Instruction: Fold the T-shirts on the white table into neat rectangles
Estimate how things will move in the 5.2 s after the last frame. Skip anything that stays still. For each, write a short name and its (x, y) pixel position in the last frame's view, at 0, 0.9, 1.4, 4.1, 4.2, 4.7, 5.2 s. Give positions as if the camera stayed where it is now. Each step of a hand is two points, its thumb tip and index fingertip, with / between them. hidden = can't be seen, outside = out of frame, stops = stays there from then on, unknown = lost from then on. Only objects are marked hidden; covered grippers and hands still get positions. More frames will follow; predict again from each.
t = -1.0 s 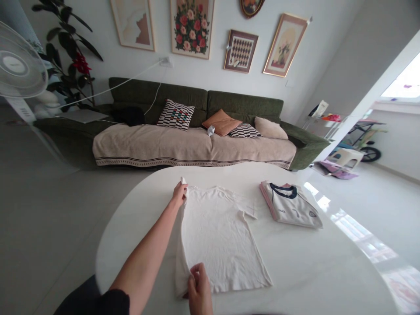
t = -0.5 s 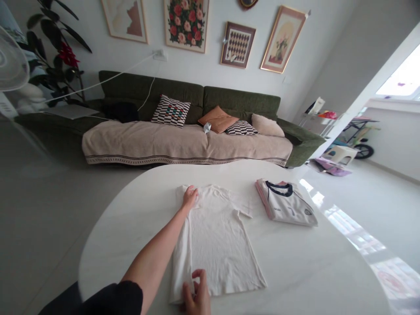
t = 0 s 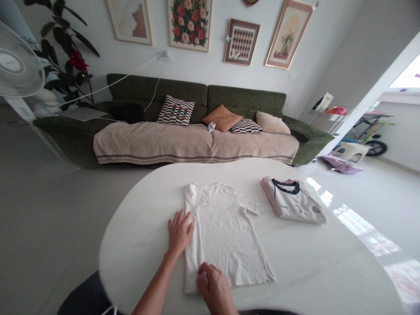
white T-shirt with colorful print: (222, 234) (214, 233) (216, 234) (216, 234) (220, 237) (207, 239) (204, 241)
right hand: (206, 275)/(201, 274) (205, 191)/(208, 191) (202, 198)/(203, 190) (254, 197)/(255, 198) (253, 197)/(254, 198) (206, 200)/(206, 194) (205, 200)/(203, 198)

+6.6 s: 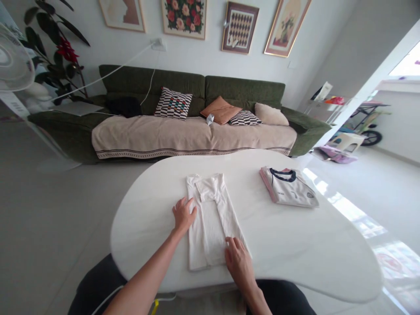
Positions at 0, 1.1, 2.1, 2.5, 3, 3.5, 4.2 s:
white T-shirt with colorful print: (213, 223) (213, 220) (212, 223) (212, 223) (213, 229) (215, 259) (215, 222)
left hand: (195, 206)/(193, 198) (211, 178)/(207, 178) (223, 192)/(218, 182) (227, 210)/(221, 195) (184, 286)/(205, 263) unknown
right hand: (231, 250)/(225, 243) (230, 244)/(227, 243) (221, 223)/(221, 209) (238, 270)/(239, 244) (240, 285)/(231, 266) (265, 302)/(250, 299) (231, 198)/(229, 198)

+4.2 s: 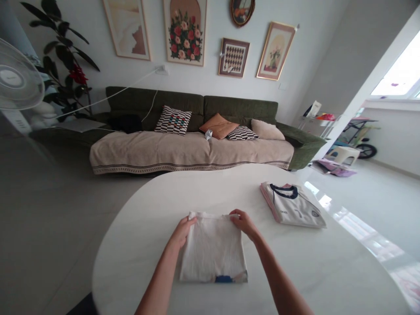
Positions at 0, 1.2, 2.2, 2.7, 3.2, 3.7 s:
white T-shirt with colorful print: (214, 249) (215, 268) (207, 283) (225, 266) (221, 275) (281, 235)
left hand: (199, 220)/(200, 222) (210, 252)/(206, 233) outside (208, 297)/(208, 285) (202, 260)/(200, 253) (266, 214)/(262, 207)
right hand: (231, 220)/(229, 219) (216, 247)/(216, 228) (214, 269)/(198, 274) (261, 289)/(254, 278) (243, 263)/(244, 264) (305, 229)/(297, 225)

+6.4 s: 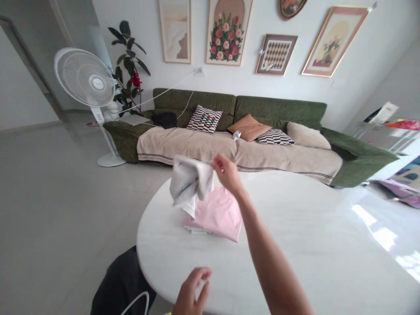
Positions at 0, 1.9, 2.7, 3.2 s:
light grey T-shirt: (192, 182) (295, 258) (259, 246) (256, 262)
pink T-shirt: (217, 214) (167, 211) (164, 219) (164, 219)
right hand: (215, 171)/(213, 172) (305, 238)/(306, 245) (337, 208)/(340, 217) (299, 258)/(296, 249)

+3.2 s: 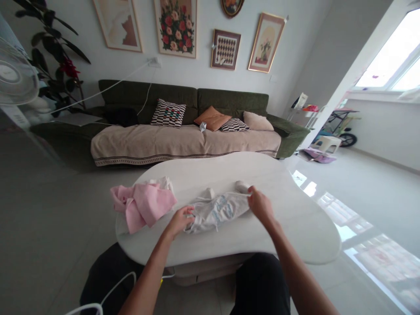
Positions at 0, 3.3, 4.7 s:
light grey T-shirt: (218, 210) (217, 197) (217, 197)
left hand: (195, 220)/(195, 211) (211, 227)/(208, 214) (209, 226)/(206, 207)
right hand: (245, 200)/(244, 196) (222, 225)/(215, 219) (228, 203)/(230, 193)

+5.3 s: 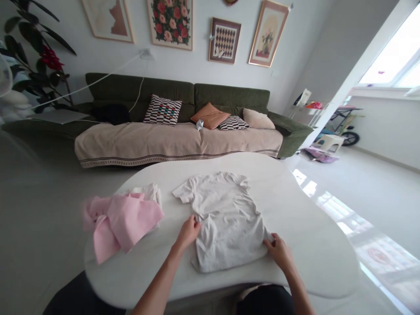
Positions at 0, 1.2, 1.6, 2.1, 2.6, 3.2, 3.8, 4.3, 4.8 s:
light grey T-shirt: (225, 222) (228, 221) (223, 222) (227, 222) (234, 220) (229, 222) (222, 220) (222, 220) hidden
left hand: (198, 223)/(198, 219) (182, 185)/(183, 186) (174, 190)/(175, 191) (179, 177)/(179, 179) (206, 174)/(206, 173) (193, 182)/(191, 182) (204, 197)/(202, 188) (208, 201)/(204, 190) (208, 201)/(204, 190)
right hand: (266, 240)/(269, 241) (207, 268)/(198, 260) (196, 283)/(191, 261) (206, 269)/(204, 266) (230, 253)/(228, 253) (219, 262)/(218, 243) (234, 234)/(235, 222) (235, 182)/(236, 184) unknown

